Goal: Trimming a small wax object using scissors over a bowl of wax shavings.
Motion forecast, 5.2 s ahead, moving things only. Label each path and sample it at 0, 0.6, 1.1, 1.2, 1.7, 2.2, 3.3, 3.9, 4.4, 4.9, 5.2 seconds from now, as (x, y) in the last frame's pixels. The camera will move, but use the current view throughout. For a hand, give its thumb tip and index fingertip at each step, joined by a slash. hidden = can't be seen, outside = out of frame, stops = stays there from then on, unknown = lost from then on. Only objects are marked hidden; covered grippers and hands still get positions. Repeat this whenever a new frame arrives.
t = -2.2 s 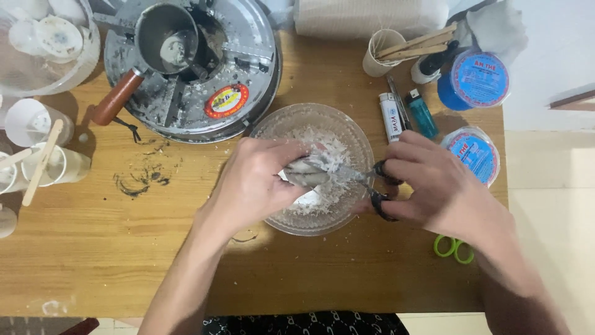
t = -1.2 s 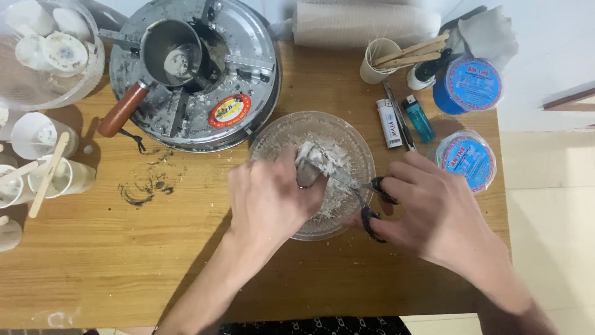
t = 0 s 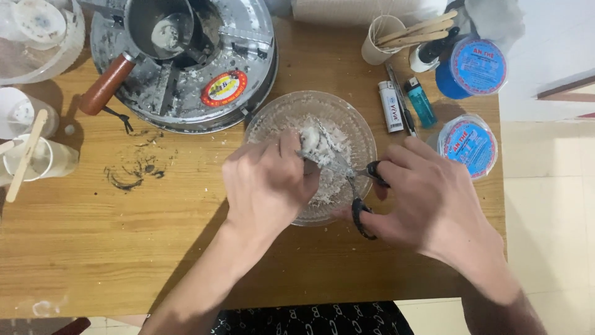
black-handled scissors: (351, 174) (350, 170) (353, 174) (354, 173) (359, 166) (358, 168) (366, 173) (363, 183) (355, 175) stops
grayish-white wax lump: (310, 149) (310, 147) (301, 141) (300, 140) (304, 143) (306, 143) (308, 145) (302, 141) (318, 157) stops
left hand: (289, 163)/(289, 168) (287, 167)/(286, 165) (286, 149)/(280, 155) (289, 146)/(281, 153) (304, 145)/(285, 145) (295, 152)/(284, 156) (308, 135)/(287, 153) (316, 135)/(285, 150) (301, 163)/(297, 161) (298, 158)/(295, 159) (301, 161)/(293, 170)
right hand: (340, 208)/(391, 198) (338, 210)/(384, 183) (341, 200)/(396, 199) (339, 194)/(398, 199) (352, 178)/(405, 166) (372, 178)/(392, 167) (349, 201)/(406, 202) (353, 203)/(411, 213) (334, 209)/(387, 188) (332, 201)/(395, 199) (335, 198)/(396, 195)

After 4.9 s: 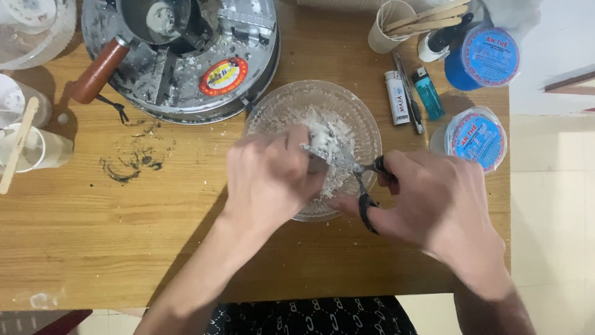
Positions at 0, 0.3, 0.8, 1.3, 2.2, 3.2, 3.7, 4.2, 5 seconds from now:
black-handled scissors: (358, 169) (358, 169) (357, 171) (359, 167) (357, 170) (371, 173) (351, 168) (351, 167) (356, 165)
grayish-white wax lump: (318, 149) (321, 151) (314, 147) (326, 158) (314, 146) (309, 156) (316, 146) (314, 145) (325, 152)
left hand: (300, 151)/(298, 152) (304, 154)/(296, 163) (314, 147)/(291, 162) (341, 162)/(301, 174) (310, 154)/(293, 150) (298, 163)/(288, 166) (313, 153)/(289, 156) (296, 150)/(289, 164) (335, 156)/(308, 153)
right hand: (335, 196)/(401, 195) (338, 193)/(402, 191) (342, 192)/(401, 198) (335, 196)/(407, 191) (334, 192)/(404, 196) (358, 189)/(420, 196) (331, 194)/(393, 186) (336, 186)/(397, 195) (329, 203)/(394, 168)

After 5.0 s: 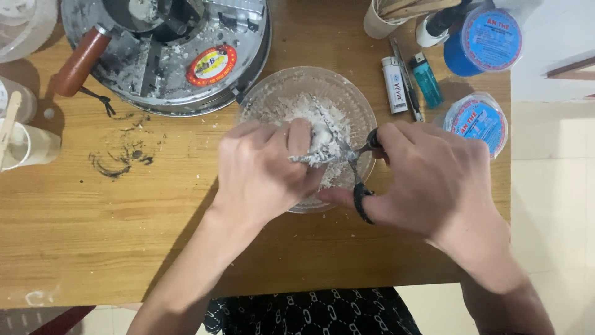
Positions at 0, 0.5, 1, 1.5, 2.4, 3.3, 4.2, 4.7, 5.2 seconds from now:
black-handled scissors: (351, 155) (348, 160) (362, 165) (351, 159) (365, 148) (383, 124) (386, 116) (386, 117) (369, 119)
grayish-white wax lump: (319, 142) (313, 139) (316, 140) (310, 136) (306, 143) (295, 125) (314, 123) (319, 105) (294, 99)
left hand: (329, 147)/(301, 144) (315, 141)/(286, 165) (309, 137)/(294, 140) (307, 139)/(284, 154) (320, 152)/(307, 141) (317, 145)/(276, 137) (328, 146)/(289, 151) (328, 124)/(328, 101) (325, 124)/(299, 86)
right hand: (324, 195)/(391, 158) (328, 185)/(397, 193) (336, 186)/(409, 198) (326, 185)/(398, 188) (337, 181)/(403, 164) (369, 148)/(434, 141) (384, 160)/(461, 133) (379, 160)/(451, 140) (352, 159)/(436, 141)

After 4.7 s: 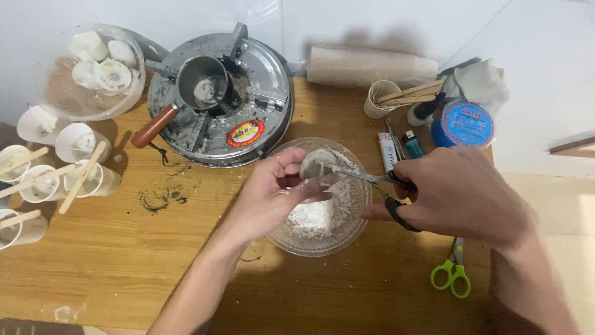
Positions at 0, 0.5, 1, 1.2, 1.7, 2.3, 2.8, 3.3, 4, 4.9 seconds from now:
black-handled scissors: (374, 180) (360, 180) (362, 191) (358, 199) (354, 209) (354, 212) (354, 217) (353, 215) (351, 210) (352, 219)
grayish-white wax lump: (319, 167) (301, 162) (299, 167) (309, 174) (317, 178) (318, 181) (311, 176) (311, 177) (318, 184) (315, 182)
left hand: (324, 182)/(326, 165) (322, 182)/(305, 153) (303, 186)/(293, 155) (300, 192)/(301, 161) (304, 192)/(304, 166) (300, 195)/(306, 170) (309, 190)/(302, 166) (302, 192)/(300, 168) (314, 198)/(308, 173) (313, 193)/(306, 170)
right hand: (368, 214)/(426, 202) (346, 212)/(412, 201) (345, 224)/(393, 215) (336, 231)/(386, 220) (336, 229)/(394, 238) (330, 243)/(377, 235) (331, 243)/(386, 250) (324, 254)/(374, 244) (322, 230)/(385, 226) (332, 236)/(387, 251)

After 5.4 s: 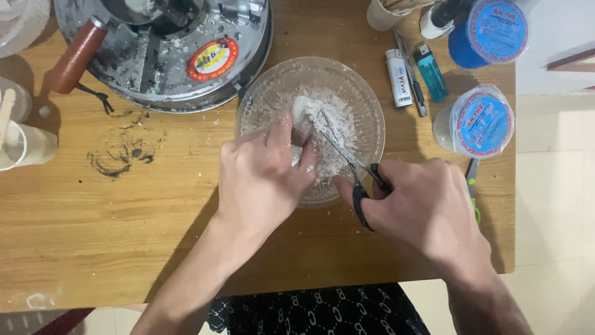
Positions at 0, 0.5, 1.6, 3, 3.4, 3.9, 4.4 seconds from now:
black-handled scissors: (351, 160) (357, 157) (359, 153) (372, 148) (354, 156) (367, 158) (368, 151)
grayish-white wax lump: (305, 118) (318, 131) (318, 127) (322, 123) (314, 125) (315, 124) (324, 126)
left hand: (301, 141)/(291, 101) (322, 145)/(313, 142) (320, 140)/(314, 111) (315, 143)/(307, 109) (310, 140)/(302, 109) (305, 140)/(310, 107) (315, 142)/(316, 107)
right hand: (343, 184)/(398, 205) (342, 178)/(402, 194) (333, 180)/(414, 189) (342, 186)/(411, 193) (327, 183)/(405, 196) (343, 180)/(425, 194) (336, 192)/(401, 175)

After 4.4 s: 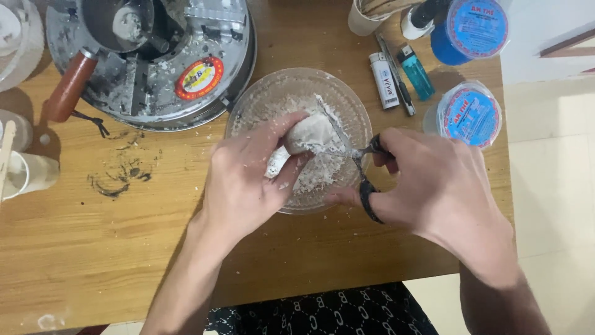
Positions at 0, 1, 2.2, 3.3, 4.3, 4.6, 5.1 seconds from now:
black-handled scissors: (356, 154) (362, 165) (351, 161) (358, 166) (359, 173) (360, 170) (369, 170)
left hand: (302, 150)/(299, 117) (306, 156)/(306, 128) (297, 148)/(287, 126) (288, 147)/(281, 120) (292, 147)/(280, 122) (305, 152)/(297, 129) (296, 144)/(296, 129)
right hand: (328, 196)/(390, 176) (340, 195)/(415, 192) (329, 192)/(403, 191) (335, 204)/(404, 200) (333, 202)/(410, 203) (330, 211)/(392, 202) (343, 205)/(415, 207)

